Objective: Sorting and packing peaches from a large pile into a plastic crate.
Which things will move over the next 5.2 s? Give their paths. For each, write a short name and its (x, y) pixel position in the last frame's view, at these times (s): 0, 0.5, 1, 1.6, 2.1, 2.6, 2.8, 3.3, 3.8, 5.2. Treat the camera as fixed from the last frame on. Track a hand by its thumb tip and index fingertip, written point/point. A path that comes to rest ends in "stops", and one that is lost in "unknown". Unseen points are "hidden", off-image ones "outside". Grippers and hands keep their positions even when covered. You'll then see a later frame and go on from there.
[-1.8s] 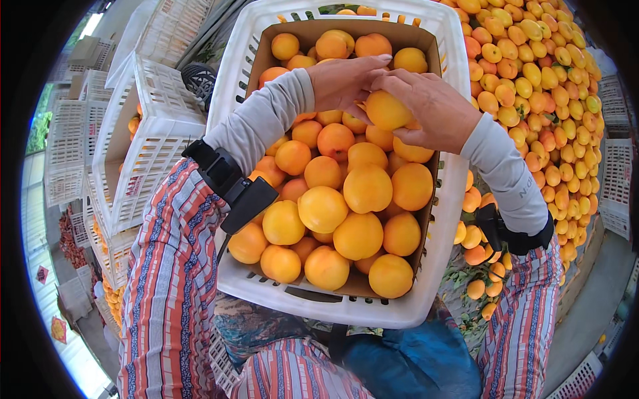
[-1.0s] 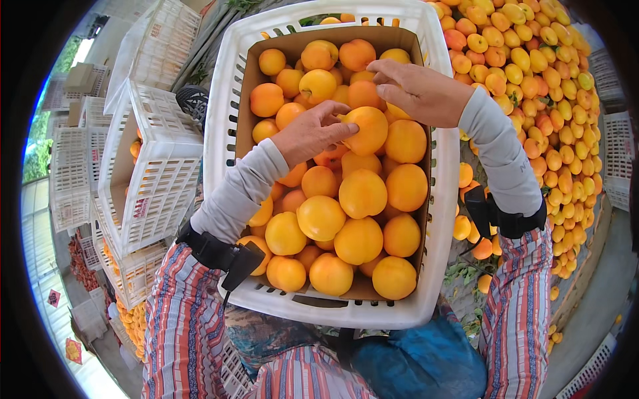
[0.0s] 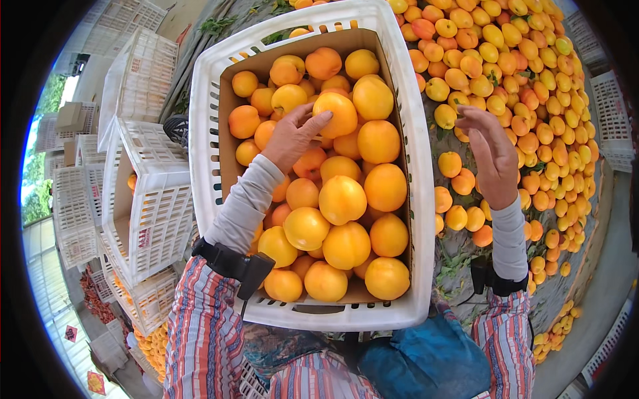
yellow-orange peach: (334, 113) (326, 117) (316, 110) (296, 106) (294, 107) (344, 113) (333, 118) (339, 115) (350, 117) (302, 106)
yellow peach with orange blush: hidden (534, 281) (534, 281) (524, 277) (545, 254) (530, 176) (445, 69) (344, 71) stops
yellow peach: hidden (535, 290) (535, 290) (535, 290) (535, 290) hidden hidden hidden hidden (538, 249)
left hand: (330, 113)/(322, 106) (309, 119)/(314, 109) (287, 106)/(294, 100) (268, 96)/(276, 100) (260, 100)/(269, 99) (319, 115)/(320, 109) (319, 126)/(316, 115) (331, 125)/(326, 111) (324, 125)/(327, 113) (278, 128)/(275, 95)
right hand: (470, 134)/(465, 115) (448, 233)/(450, 224) (482, 249)/(484, 242) (531, 265)/(539, 269) (554, 261)/(546, 241) (548, 179)/(524, 148) (448, 81)/(446, 39) (377, 55)/(387, 50) (479, 163)/(486, 148) (552, 255)/(544, 240)

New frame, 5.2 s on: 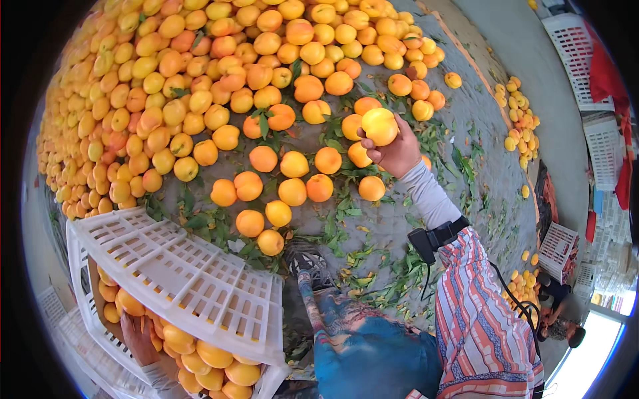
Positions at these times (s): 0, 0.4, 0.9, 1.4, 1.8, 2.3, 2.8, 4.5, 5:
yellow peach: (379, 126) (302, 142) (298, 167) (298, 167) hidden hidden hidden hidden hidden
large orange peach with red marks: (309, 90) (309, 90) (311, 87) (267, 104) (176, 175) (141, 369) (159, 367) (165, 367) (165, 370)
left hand: (142, 321)/(122, 306) (130, 321)/(128, 306) (135, 321)/(130, 305) (128, 326)/(130, 309) (114, 294)/(131, 290) (112, 311)/(136, 303) (116, 324)/(139, 311) (177, 356)/(160, 343) (169, 357)/(159, 345)
right hand: (398, 113)/(370, 116) (295, 148)/(305, 130) (305, 102)/(321, 78) (296, 82)/(265, 97) (186, 138)/(173, 149) (154, 356)/(132, 339) (165, 355)/(151, 336) (145, 289)/(124, 286) (142, 290)/(123, 287)

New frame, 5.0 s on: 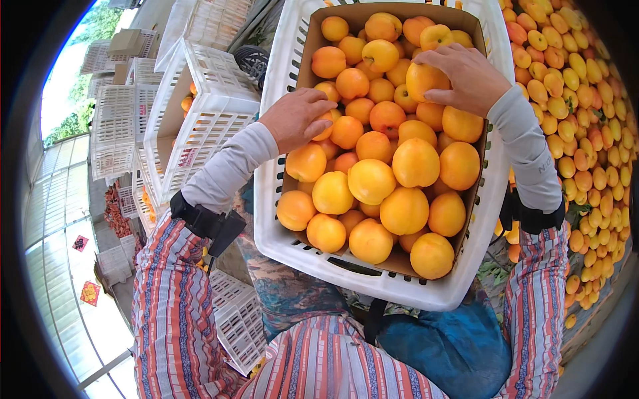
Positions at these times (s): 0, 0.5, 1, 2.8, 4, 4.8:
yellow-orange peach: (427, 80) (428, 79) (424, 80) (387, 82) stops
left hand: (324, 122)/(332, 103) (330, 122)/(337, 103) (366, 113)/(374, 102) (351, 295)/(359, 283) (373, 252)/(373, 244) (329, 295)/(341, 283)
right hand: (435, 91)/(424, 59) (435, 87)/(426, 56) (430, 90)/(424, 60) (498, 316)/(498, 307) (545, 238)/(544, 230) unknown

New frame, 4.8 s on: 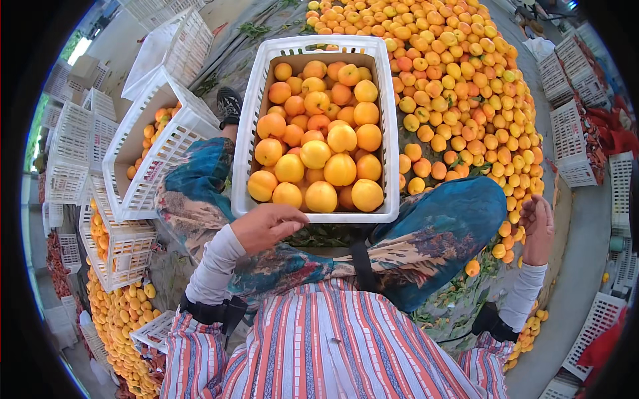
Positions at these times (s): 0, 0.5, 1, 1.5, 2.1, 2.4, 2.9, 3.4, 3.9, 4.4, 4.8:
orange peach: (318, 124) (318, 124) hidden hidden (317, 128) (408, 72) (445, 160) (438, 173) (434, 173) (437, 171) (438, 170)
left hand: (301, 233)/(306, 229) (323, 169)/(319, 141) (337, 186)/(322, 147) (337, 193)/(324, 149) (332, 196)/(320, 150) (335, 197)/(325, 151) (327, 198)/(317, 152) (315, 189)/(304, 150) (301, 181)/(291, 148) (291, 171)/(288, 140) (293, 168)/(285, 143)
right hand: (542, 203)/(534, 197) (329, 114)/(331, 112) (311, 149)/(323, 135) (314, 150)/(324, 138) (313, 136)/(329, 124) (407, 69)/(409, 63) (440, 161)/(449, 156) (430, 175)/(443, 172) (416, 189)/(426, 177) (421, 181)/(431, 177) (480, 198)/(483, 200)

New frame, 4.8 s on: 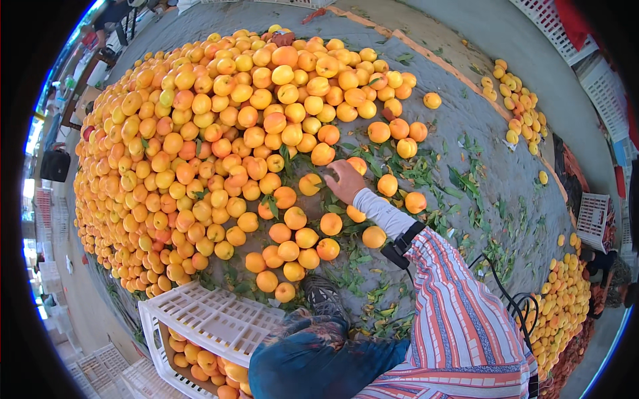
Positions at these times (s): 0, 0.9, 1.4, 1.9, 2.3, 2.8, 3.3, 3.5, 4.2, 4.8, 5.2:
large red-orange peach: (285, 57) (285, 57) (285, 57) (285, 57) (288, 56) (225, 125) (156, 335) (164, 370) (225, 381) (232, 384) (239, 384)
left hand: (261, 389)/(242, 388) (295, 398)/(270, 395) outside/(270, 397) (283, 393)/(260, 391) (291, 398)/(268, 396) (269, 392)/(251, 395) (268, 380)/(245, 381) (271, 379)/(247, 381) (277, 381)/(248, 382) stops
right hand: (327, 179)/(331, 169) (302, 168)/(303, 147) (299, 199)/(299, 183) (264, 97)/(272, 77) (289, 67)/(297, 44) (249, 94)/(217, 115) (145, 317)/(144, 295) (179, 368)/(147, 331) (230, 383)/(215, 361) (241, 383)/(221, 367) (223, 378)/(230, 366)

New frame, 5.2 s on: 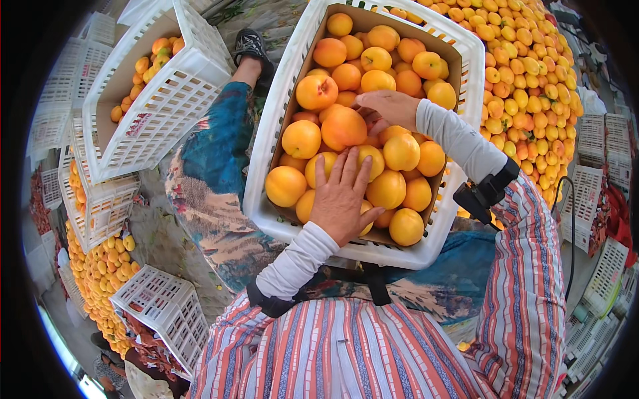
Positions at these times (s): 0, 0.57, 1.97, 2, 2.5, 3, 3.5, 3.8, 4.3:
large red-orange peach: (343, 129) (344, 128) (344, 130) (342, 130) (334, 136) (330, 129) (332, 129) (333, 130) (339, 131)
left hand: (379, 207)/(368, 157) (373, 200)/(366, 156) (366, 158)/(344, 113) (368, 159)/(345, 113) (374, 159)/(355, 116) (369, 162)/(347, 117) (370, 163)/(350, 116) (369, 165)/(351, 119) (363, 164)/(352, 123)
right hand: (355, 104)/(351, 109) (349, 120)/(351, 112) (340, 77)/(338, 83) (335, 81)/(333, 85) (294, 116)/(297, 116) (324, 64)/(335, 68) (313, 94)/(327, 77) (313, 97)/(319, 76) (313, 91)/(319, 79)

